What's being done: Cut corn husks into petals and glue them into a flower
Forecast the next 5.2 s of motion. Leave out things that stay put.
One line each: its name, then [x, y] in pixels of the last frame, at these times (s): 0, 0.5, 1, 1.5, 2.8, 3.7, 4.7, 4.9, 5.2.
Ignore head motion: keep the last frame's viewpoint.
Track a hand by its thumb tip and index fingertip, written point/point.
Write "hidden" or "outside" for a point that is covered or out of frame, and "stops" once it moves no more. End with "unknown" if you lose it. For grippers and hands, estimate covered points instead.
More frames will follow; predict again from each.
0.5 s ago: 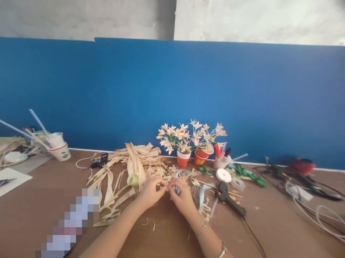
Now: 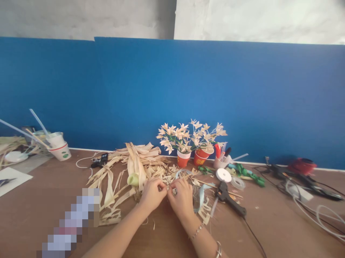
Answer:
dark-handled scissors: [175, 191] [174, 191] [179, 195] [184, 198] stops
curled green corn husk: [133, 180] [133, 180] [133, 180] [133, 180] [133, 180] [165, 198] [170, 204] [172, 204] [170, 206]
left hand: [163, 188]/[165, 192] [164, 189]/[166, 192] [153, 175]/[153, 178] [154, 176]/[157, 176] [149, 188]/[156, 186] [164, 201]/[161, 179] [163, 198]/[166, 199] stops
right hand: [173, 187]/[171, 190] [170, 189]/[168, 191] [170, 189]/[167, 191] [198, 175]/[197, 182] [180, 188]/[178, 191] [166, 197]/[165, 189] [167, 200]/[169, 199] [167, 199]/[169, 200] [165, 203]/[166, 200]

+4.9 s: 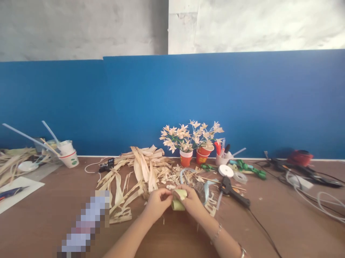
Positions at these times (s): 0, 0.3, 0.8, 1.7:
curled green corn husk: [179, 199] [177, 201] [182, 185] hidden
left hand: [172, 197]/[175, 197] [172, 195]/[174, 197] [140, 178]/[141, 176] [147, 178]/[146, 180]
right hand: [174, 195]/[176, 196] [173, 198]/[173, 196] [189, 179]/[190, 182] [153, 177]/[150, 171]

